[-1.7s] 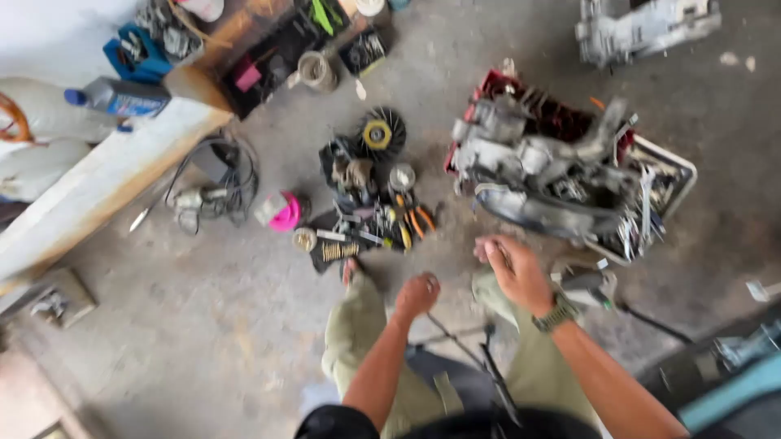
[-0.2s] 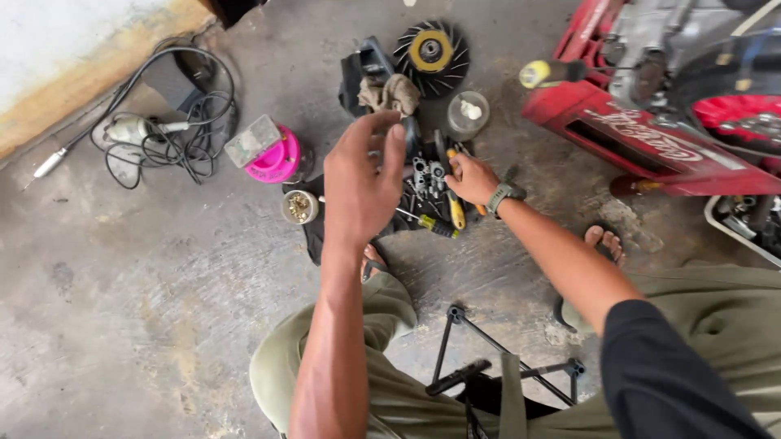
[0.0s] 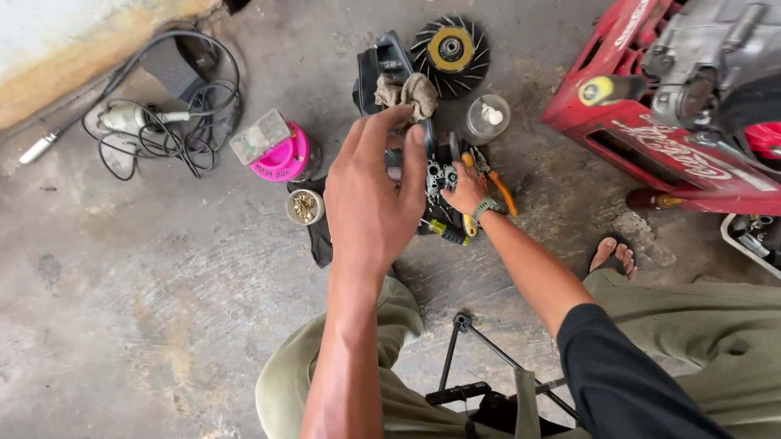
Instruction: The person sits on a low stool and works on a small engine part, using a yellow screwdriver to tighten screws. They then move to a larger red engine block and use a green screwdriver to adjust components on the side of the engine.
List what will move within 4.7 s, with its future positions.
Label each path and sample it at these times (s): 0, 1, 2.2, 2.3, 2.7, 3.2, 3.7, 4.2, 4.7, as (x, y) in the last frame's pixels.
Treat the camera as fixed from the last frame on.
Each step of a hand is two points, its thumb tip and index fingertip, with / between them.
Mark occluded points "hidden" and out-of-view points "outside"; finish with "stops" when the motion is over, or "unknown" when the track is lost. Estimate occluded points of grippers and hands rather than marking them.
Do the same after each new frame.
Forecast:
grey metal carburetor: (439, 179) (445, 180) (584, 320) (590, 323) (586, 335) (580, 328) stops
left hand: (416, 132)/(411, 113) (400, 124)/(384, 111) (578, 277)/(518, 217) (605, 296)/(525, 218) (606, 309)/(523, 233) (585, 288)/(517, 231) stops
right hand: (441, 191)/(453, 163) (455, 190)/(460, 165) (631, 331)/(637, 317) (637, 328)/(646, 319) (628, 337)/(646, 325) (631, 334)/(648, 327) (626, 327)/(645, 321) (627, 335)/(645, 325) (628, 328)/(648, 327)

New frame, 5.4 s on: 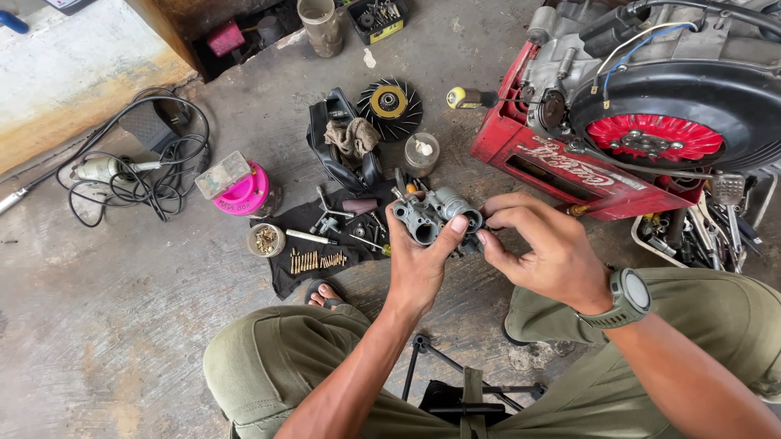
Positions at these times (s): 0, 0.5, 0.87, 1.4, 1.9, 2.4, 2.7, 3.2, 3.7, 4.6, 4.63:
left hand: (461, 219)/(420, 195) (462, 217)/(422, 194) (454, 216)/(421, 196) (460, 221)/(419, 194) (478, 230)/(409, 197) (481, 233)/(409, 198) (484, 236)/(410, 200) (482, 235)/(408, 200) (480, 234)/(406, 199) (474, 230)/(407, 199) (472, 229)/(407, 199)
right hand: (481, 231)/(489, 225) (484, 231)/(490, 224) (484, 234)/(490, 222) (485, 231)/(491, 220) (496, 230)/(497, 222) (495, 225)/(508, 231) (493, 226)/(509, 224) (495, 226)/(503, 234) (489, 227)/(503, 234) (492, 227)/(496, 223) (491, 226)/(494, 219)

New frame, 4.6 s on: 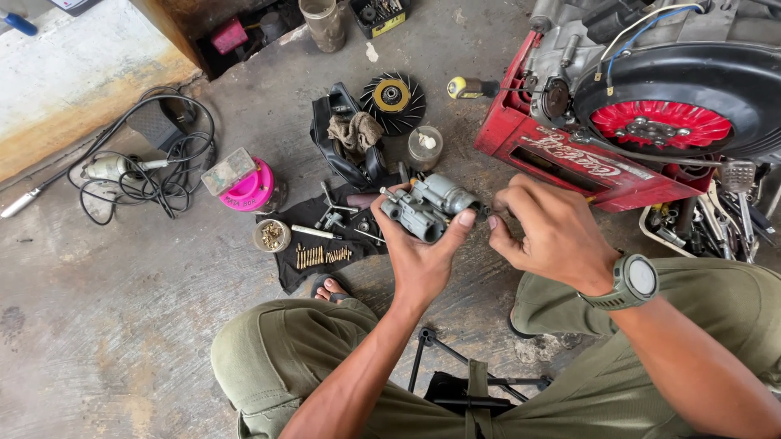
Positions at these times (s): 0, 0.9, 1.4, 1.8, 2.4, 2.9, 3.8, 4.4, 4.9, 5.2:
grey metal carburetor: (428, 207) (428, 207) (430, 207) (431, 207) (434, 210) (429, 211) (446, 219) (424, 207) (425, 199) (420, 199)
left hand: (474, 219)/(409, 191) (473, 210)/(411, 191) (475, 214)/(409, 189) (476, 215)/(410, 189) (480, 216)/(415, 191) (476, 220)/(405, 193) (493, 236)/(424, 205) (461, 223)/(400, 192) (460, 203)/(406, 181) (465, 202)/(405, 179)
right hand: (494, 216)/(496, 209) (487, 209)/(486, 206) (490, 214)/(495, 213) (492, 216)/(502, 222) (494, 218)/(506, 233) (489, 215)/(496, 233) (500, 215)/(498, 236) (522, 198)/(512, 197) (484, 207)/(480, 200) (477, 209)/(477, 199)

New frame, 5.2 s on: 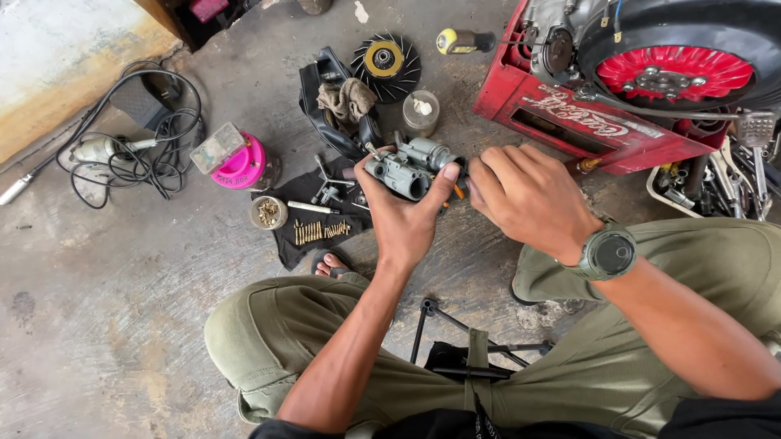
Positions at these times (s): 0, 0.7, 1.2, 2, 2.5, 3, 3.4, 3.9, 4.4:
grey metal carburetor: (412, 168) (318, 177) (319, 171) (320, 188) (331, 188) (368, 198) (406, 222) (437, 298) (409, 347)
yellow screwdriver with blue cap: (412, 151) (412, 151) (412, 142) (439, 195) (435, 204) (416, 205) (492, 283) outside outside
left hand: (461, 170)/(396, 148) (319, 176)/(300, 188) (330, 160)/(303, 158) (332, 179)/(301, 171) (346, 179)/(310, 166) (366, 187)/(332, 208) (408, 208)/(363, 219) (409, 314)/(414, 256) (367, 340)/(419, 308)
right hand: (474, 177)/(474, 166) (410, 159)/(415, 140) (415, 155)/(420, 137) (484, 197)/(507, 173) (476, 203)/(500, 186) (444, 209)/(460, 166) (485, 240)/(512, 208) (572, 421)/outside outside

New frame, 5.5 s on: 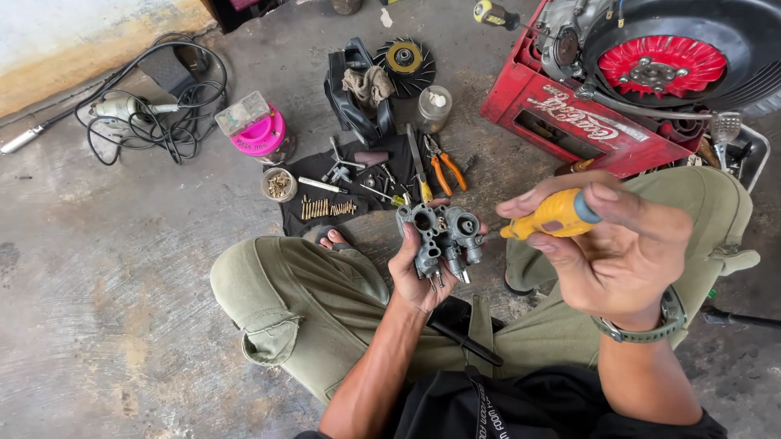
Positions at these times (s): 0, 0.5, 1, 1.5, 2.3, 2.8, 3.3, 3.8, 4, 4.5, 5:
yellow screwdriver with blue cap: (547, 218) (553, 220) (550, 227) (552, 233) (554, 262) (552, 241) (551, 243) (549, 237) (548, 242) (550, 256) (554, 263)
left hand: (408, 227)/(446, 204) (405, 226)/(445, 206) (405, 230)/(445, 207) (407, 233)/(446, 208) (409, 242)/(447, 215) (395, 228)/(437, 208) (392, 230)/(430, 205) (393, 229)/(431, 205) (400, 232)/(439, 209) (404, 238)/(440, 212) (395, 241)/(429, 209)
right hand: (544, 232)/(604, 201) (538, 234)/(619, 203) (535, 242)/(622, 208) (538, 247)/(619, 216) (539, 274)/(626, 269) (568, 258)/(626, 228) (547, 250)/(621, 225) (544, 247)/(608, 212) (519, 253)/(617, 224) (517, 266)/(626, 258) (544, 275)/(632, 268)

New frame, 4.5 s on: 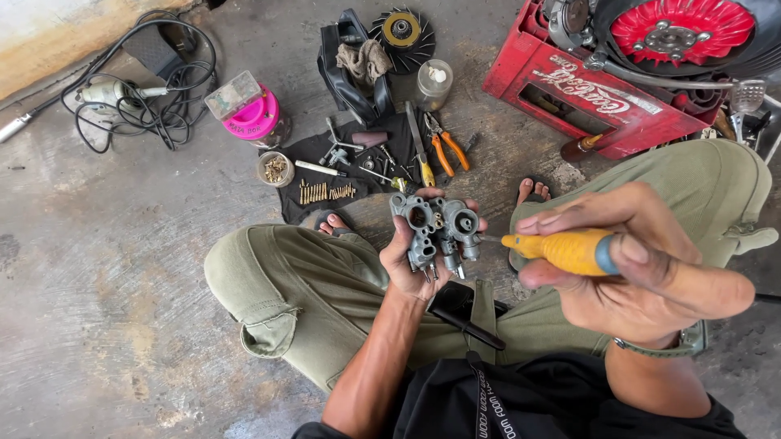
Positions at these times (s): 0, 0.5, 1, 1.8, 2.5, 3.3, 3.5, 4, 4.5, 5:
grey metal carburetor: (436, 232) (428, 232) (436, 233) (405, 222) (407, 228) (434, 226) stops
yellow screwdriver with blue cap: (558, 249) (563, 257) (560, 253) (541, 232) (553, 239) (551, 231) (546, 221) (544, 218) (551, 229) (552, 229)
left hand: (402, 224)/(439, 196) (392, 228)/(428, 193) (399, 229)/(437, 196) (382, 227)/(406, 187) (389, 240)/(410, 194) (406, 206)/(444, 192) (423, 197)/(443, 203) (415, 196)/(446, 197) (421, 205)/(449, 197) (420, 201)/(454, 197)
right hand: (521, 258)/(647, 254) (551, 269)/(653, 266) (533, 257)/(645, 252) (551, 242)/(564, 215) (567, 252)/(578, 251) (560, 242)/(567, 221) (561, 233)/(556, 206) (581, 218)/(557, 207) (564, 242)/(561, 216) (582, 226)/(575, 213)

